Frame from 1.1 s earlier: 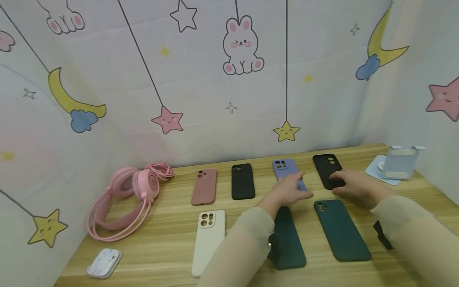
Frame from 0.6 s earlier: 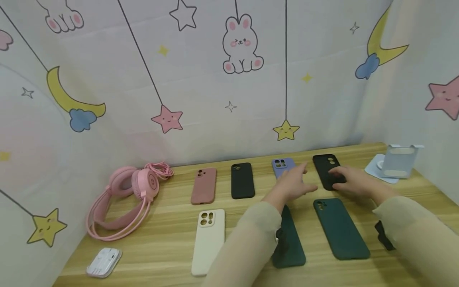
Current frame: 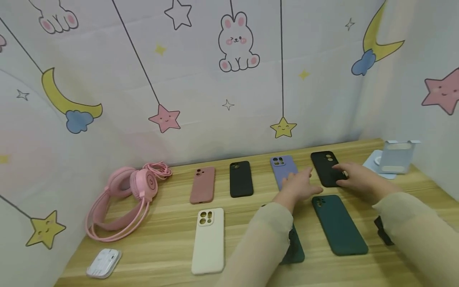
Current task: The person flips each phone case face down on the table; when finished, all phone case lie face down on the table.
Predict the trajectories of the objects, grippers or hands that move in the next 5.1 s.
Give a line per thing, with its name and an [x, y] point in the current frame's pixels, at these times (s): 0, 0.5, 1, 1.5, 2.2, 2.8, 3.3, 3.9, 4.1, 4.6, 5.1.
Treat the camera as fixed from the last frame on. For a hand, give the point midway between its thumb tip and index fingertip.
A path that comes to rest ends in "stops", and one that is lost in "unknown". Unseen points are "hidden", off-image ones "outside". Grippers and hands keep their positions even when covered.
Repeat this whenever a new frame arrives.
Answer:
left hand: [312, 176] [317, 178] [320, 182] [319, 179] [322, 169] [318, 172] [318, 178] [316, 180] [316, 181] [319, 183] [321, 184]
right hand: [328, 174] [330, 174] [329, 176] [328, 177] [320, 171] [319, 171] [326, 168] [326, 166] [329, 167] [332, 172] [333, 177]

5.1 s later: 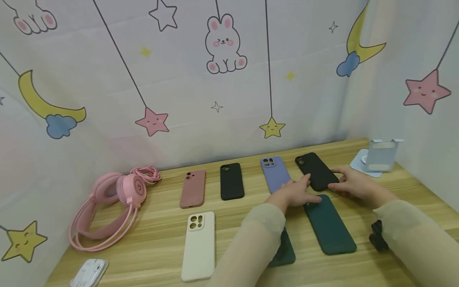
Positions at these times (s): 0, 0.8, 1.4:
left hand: [310, 184] [309, 181] [287, 172]

